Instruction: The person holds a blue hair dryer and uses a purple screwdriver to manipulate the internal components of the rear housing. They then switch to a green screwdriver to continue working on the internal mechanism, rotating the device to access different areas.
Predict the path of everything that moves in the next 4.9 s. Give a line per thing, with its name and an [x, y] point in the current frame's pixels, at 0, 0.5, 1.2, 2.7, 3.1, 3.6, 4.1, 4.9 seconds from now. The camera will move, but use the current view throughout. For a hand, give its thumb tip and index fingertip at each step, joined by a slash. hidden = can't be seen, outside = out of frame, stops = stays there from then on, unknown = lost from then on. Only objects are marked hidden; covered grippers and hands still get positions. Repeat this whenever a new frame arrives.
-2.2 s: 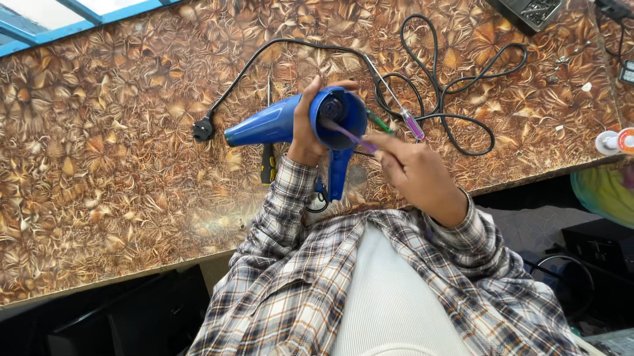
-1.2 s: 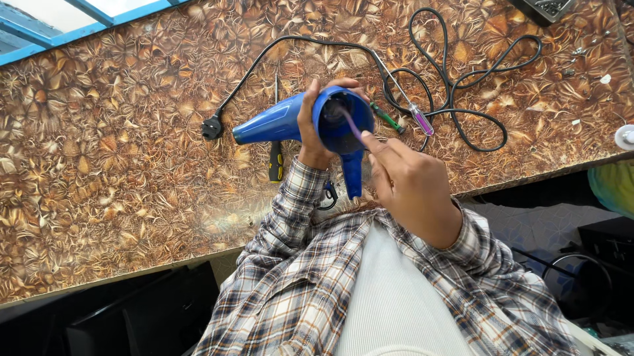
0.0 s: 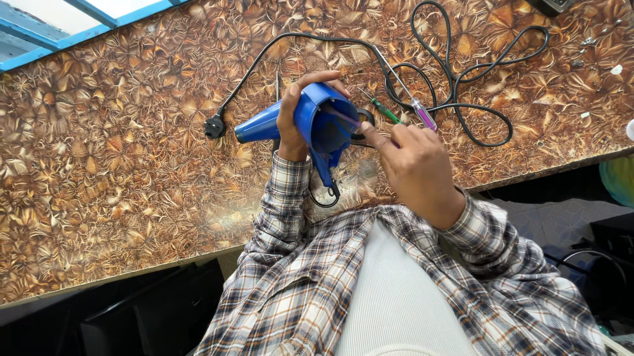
blue hair dryer rear housing with handle: [326, 123] [318, 125] [320, 123] [325, 116] [332, 115] [333, 118] [344, 124] [349, 133]
purple toothbrush: [355, 124] [366, 144] [335, 160] [330, 160] [359, 135] [357, 139] [372, 126] [384, 118]
left hand: [294, 92]/[342, 74] [275, 96]/[325, 82] [283, 103]/[320, 86] [291, 88]/[320, 78] [291, 94]/[324, 78] [307, 78]/[339, 76] [322, 80]/[341, 96] [335, 80]/[344, 103]
right hand: [384, 145]/[365, 124] [388, 157]/[367, 142] [353, 175]/[337, 154] [341, 173]/[335, 165] [383, 144]/[359, 134] [370, 149]/[357, 139] [398, 144]/[380, 130] [425, 128]/[390, 121]

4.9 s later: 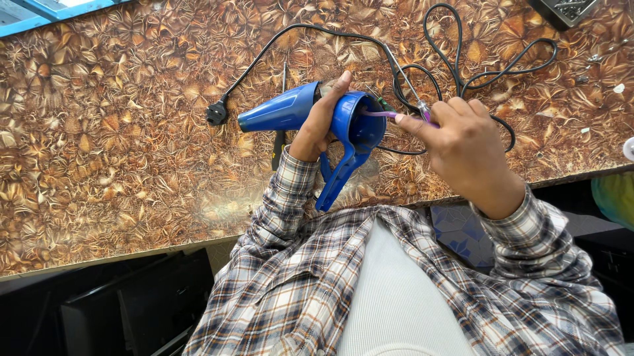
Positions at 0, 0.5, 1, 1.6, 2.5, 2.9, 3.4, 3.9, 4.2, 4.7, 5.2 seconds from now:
blue hair dryer rear housing with handle: [358, 128] [361, 130] [355, 127] [355, 121] [334, 125] [313, 110] [327, 104] [344, 111] [345, 117] [352, 105] [347, 114]
purple toothbrush: [394, 116] [394, 120] [389, 136] [376, 139] [379, 146] [394, 142] [402, 134] [377, 134] [370, 144] [369, 112] [365, 116]
left hand: [349, 73]/[355, 98] [354, 74]/[367, 100] [344, 72]/[371, 89] [339, 69]/[372, 82] [300, 74]/[349, 86] [298, 67]/[336, 72] [305, 73]/[339, 75] [311, 73]/[344, 73] [310, 74]/[346, 76] [311, 68]/[345, 70] [312, 69]/[351, 76]
right hand: [435, 129]/[401, 118] [437, 138]/[398, 121] [417, 147]/[396, 136] [396, 163]/[379, 141] [404, 167]/[382, 145] [426, 166]/[404, 140] [430, 156]/[410, 133] [391, 159]/[385, 138] [390, 163]/[378, 147] [379, 149]/[374, 117] [381, 152]/[372, 121]

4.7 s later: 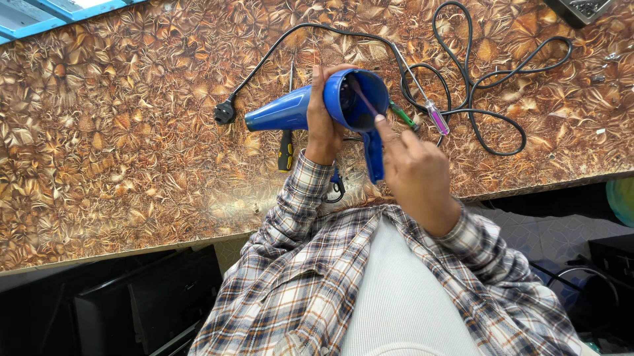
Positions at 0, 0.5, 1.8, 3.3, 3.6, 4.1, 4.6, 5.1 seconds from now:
blue hair dryer rear housing with handle: [358, 105] [353, 113] [358, 126] [372, 125] [359, 117] [344, 116] [347, 122] [359, 125]
purple toothbrush: [374, 112] [370, 114] [405, 129] [412, 129] [453, 119] [387, 165] stops
green screwdriver: [398, 112] [398, 112] [398, 112] [398, 112] [398, 112] [397, 109] [407, 98] [394, 124]
left hand: [316, 68]/[351, 70] [318, 68]/[357, 76] [338, 75]/[381, 92] [344, 78]/[372, 102] [335, 71]/[341, 106] [316, 77]/[339, 87] [320, 79]/[345, 91] [334, 87]/[351, 100]
right hand: [385, 149]/[380, 116] [386, 152]/[377, 120] [418, 142]/[413, 134] [429, 145]/[425, 137] [486, 136]/[480, 133] [406, 137]/[405, 141] [408, 110]/[406, 90] [393, 131]/[393, 118]

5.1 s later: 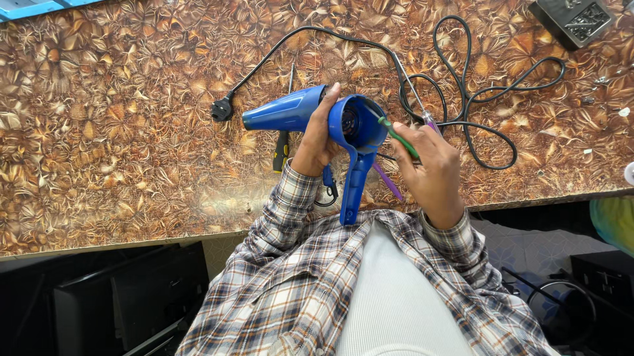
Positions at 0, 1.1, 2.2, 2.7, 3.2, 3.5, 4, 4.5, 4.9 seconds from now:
green screwdriver: [394, 133] [390, 135] [398, 144] [439, 138] [390, 168] [368, 155] [366, 153] [366, 148] [367, 146]
left hand: [335, 92]/[352, 106] [344, 87]/[354, 106] [342, 84]/[365, 104] [320, 85]/[360, 90] [327, 88]/[366, 95] [330, 89]/[371, 97] [334, 91]/[373, 98] [337, 92]/[372, 98] [341, 92]/[375, 96]
right hand: [393, 140]/[393, 127] [386, 141]/[385, 139] [395, 147]/[396, 142] [453, 153]/[454, 146] [401, 175]/[401, 169] [366, 163]/[361, 151] [365, 166]/[358, 150] [365, 165]/[358, 147] [361, 161]/[358, 149]

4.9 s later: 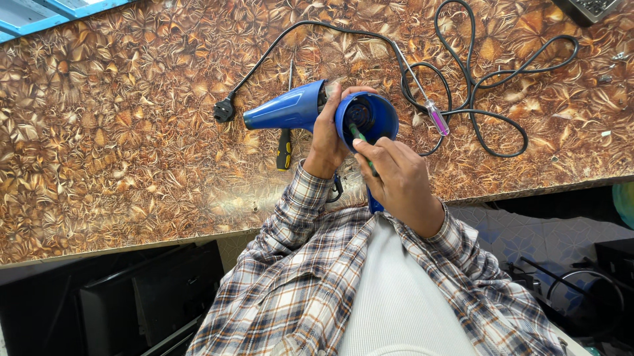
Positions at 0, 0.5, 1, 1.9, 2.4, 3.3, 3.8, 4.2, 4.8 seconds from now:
blue hair dryer rear housing with handle: [367, 128] [368, 127] [370, 129] [372, 138] [373, 138] [379, 141] stops
green screwdriver: [362, 140] [364, 140] [371, 135] [391, 130] [384, 136] [402, 126] [403, 124] [395, 133] [400, 131]
left hand: [336, 86]/[371, 88] [336, 86]/[370, 87] [336, 85]/[373, 89] [346, 87]/[387, 98] [345, 87]/[385, 97] [355, 91]/[395, 104] [357, 92]/[396, 104] stops
right hand: [356, 156]/[353, 144] [361, 153]/[359, 143] [374, 142]/[367, 135] [389, 127]/[378, 123] [388, 137]/[374, 131] [416, 119]/[405, 124] [419, 113]/[410, 121] [407, 127]/[406, 138] [414, 124]/[412, 135]

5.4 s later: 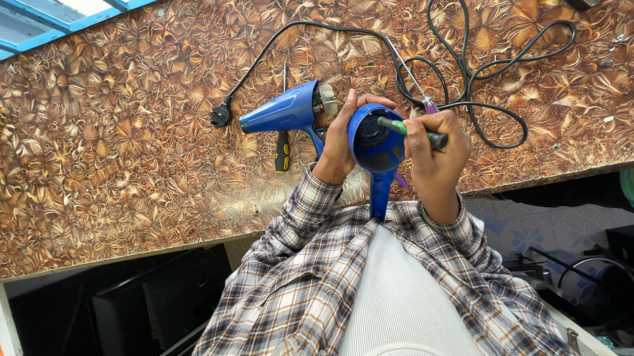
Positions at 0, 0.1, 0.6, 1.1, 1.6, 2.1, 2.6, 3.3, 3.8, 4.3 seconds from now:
green screwdriver: [398, 127] [397, 129] [374, 146] [363, 153] [371, 148] stops
right hand: [412, 122]/[410, 128] [413, 123]/[410, 130] [368, 151]/[375, 152] [349, 168]/[356, 164] [355, 161]/[362, 158] [353, 162]/[362, 159] [355, 163]/[362, 161] [355, 168]/[361, 162] [357, 169]/[360, 162] [364, 168]/[360, 158]

